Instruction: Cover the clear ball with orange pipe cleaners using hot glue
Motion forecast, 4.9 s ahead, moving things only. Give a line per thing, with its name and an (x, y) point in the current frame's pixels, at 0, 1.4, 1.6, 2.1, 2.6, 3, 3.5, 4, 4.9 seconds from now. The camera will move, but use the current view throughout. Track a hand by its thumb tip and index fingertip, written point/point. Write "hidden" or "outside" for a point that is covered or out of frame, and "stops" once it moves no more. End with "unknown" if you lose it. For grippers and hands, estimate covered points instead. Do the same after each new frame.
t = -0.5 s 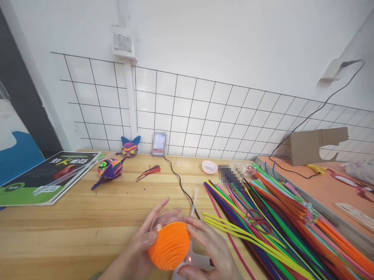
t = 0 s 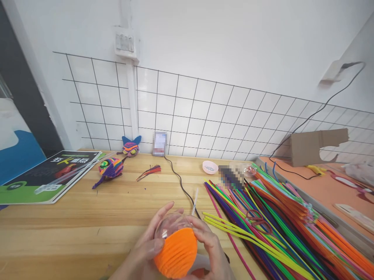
clear ball partly covered in orange pipe cleaners: (175, 246) (173, 243) (173, 243) (172, 240) (177, 251) (177, 250) (175, 246) (162, 223) (157, 217)
white hot glue gun: (196, 266) (196, 266) (196, 266) (196, 266) (196, 266) (196, 266) (196, 266) (183, 262) (185, 261)
left hand: (160, 236)/(171, 205) (173, 240)/(174, 213) (173, 239)/(174, 213) (167, 229)/(173, 210) (176, 247)/(181, 220) (175, 247)/(180, 221) (169, 240)/(176, 216) (154, 215)/(163, 198) (150, 209)/(157, 193)
right hand: (181, 279)/(191, 230) (190, 248)/(177, 241) (190, 246)/(177, 237) (194, 259)/(193, 225) (194, 246)/(188, 247) (195, 243)/(192, 250) (198, 238)/(191, 240) (189, 263)/(196, 260) (191, 279)/(198, 270)

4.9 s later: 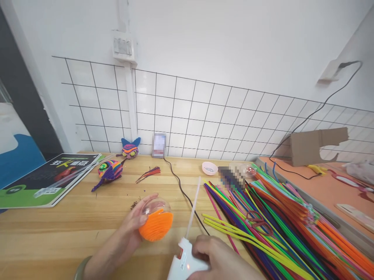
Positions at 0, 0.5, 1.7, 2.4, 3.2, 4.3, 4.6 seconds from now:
clear ball partly covered in orange pipe cleaners: (156, 220) (155, 219) (159, 229) stops
white hot glue gun: (184, 264) (210, 237) (207, 239) (207, 239) (207, 239) stops
left hand: (148, 212)/(156, 195) (146, 213)/(156, 195) (152, 222)/(163, 202) stops
right hand: outside/(198, 273) (211, 250)/(202, 244) (200, 250)/(199, 251) (200, 249)/(203, 256) stops

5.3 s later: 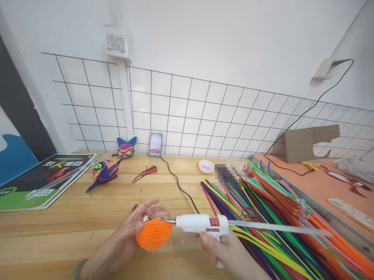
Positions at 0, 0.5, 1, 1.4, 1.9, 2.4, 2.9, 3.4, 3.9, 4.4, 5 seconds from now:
clear ball partly covered in orange pipe cleaners: (154, 228) (150, 219) (160, 233) (167, 247) (167, 249) (168, 250) (166, 248) (165, 247) (165, 249) (165, 247) (160, 236)
white hot glue gun: (202, 224) (185, 262) (182, 260) stops
left hand: (143, 219)/(156, 200) (143, 212)/(152, 195) (154, 223)/(162, 205) (159, 233)/(171, 216) (161, 233)/(173, 218) (160, 232)/(173, 218) (164, 233)/(172, 210) (165, 235)/(171, 215) (164, 238)/(171, 217) (164, 240)/(168, 216) (159, 227)/(162, 206)
right hand: (200, 232)/(201, 248) (185, 265)/(194, 267) (190, 239)/(189, 229) (177, 279)/(180, 234) outside/(180, 235) outside/(180, 238) outside/(176, 239) (172, 267)/(175, 241) (168, 272)/(173, 242) (171, 269)/(175, 238) (183, 258)/(188, 224)

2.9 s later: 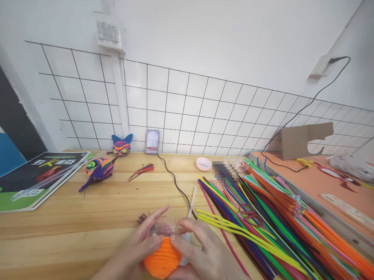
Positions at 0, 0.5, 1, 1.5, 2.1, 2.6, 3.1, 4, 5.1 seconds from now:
clear ball partly covered in orange pipe cleaners: (162, 249) (162, 248) (161, 250) (161, 247) (156, 236) (150, 226) (151, 225) (152, 227) (156, 235)
left hand: (160, 233)/(169, 209) (161, 235)/(168, 214) (161, 239)/(168, 216) (161, 239)/(165, 214) (155, 227)/(158, 205) (150, 217)/(152, 199) (150, 217)/(152, 200) (153, 220)/(154, 201) (161, 241)/(160, 206)
right hand: outside/(173, 240) (168, 269)/(172, 241) (164, 274)/(169, 243) (167, 272)/(172, 238) (180, 259)/(185, 224) (188, 236)/(189, 215) (190, 228)/(189, 211) (193, 224)/(186, 213) (188, 238)/(170, 228)

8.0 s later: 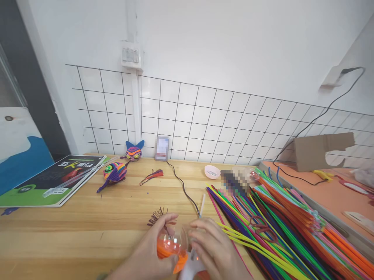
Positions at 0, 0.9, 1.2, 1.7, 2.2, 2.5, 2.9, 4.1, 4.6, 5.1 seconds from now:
left hand: (175, 257)/(176, 219) (173, 255)/(174, 218) (173, 243)/(171, 216) (171, 236)/(169, 214) (170, 234)/(169, 213) (171, 242)/(173, 215) (171, 244)/(173, 216) stops
right hand: (199, 239)/(190, 233) (201, 240)/(193, 240) (181, 260)/(183, 253) (206, 225)/(204, 231) (202, 230)/(198, 217) (182, 270)/(181, 233) (182, 260)/(178, 243) (177, 262)/(178, 247) (178, 261)/(177, 247) (180, 258)/(180, 247)

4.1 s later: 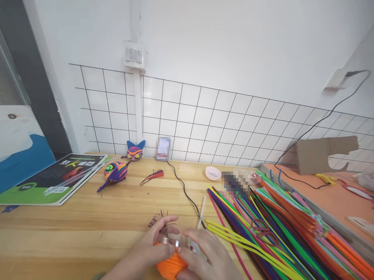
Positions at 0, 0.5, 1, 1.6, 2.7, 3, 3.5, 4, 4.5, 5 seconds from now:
right hand: (178, 265)/(178, 249) (179, 264)/(178, 249) (180, 261)/(181, 249) (182, 263)/(181, 250) (184, 274)/(182, 247) (184, 260)/(182, 251) (183, 263)/(180, 250) (183, 265)/(181, 252) (183, 268)/(181, 249) (185, 278)/(184, 242)

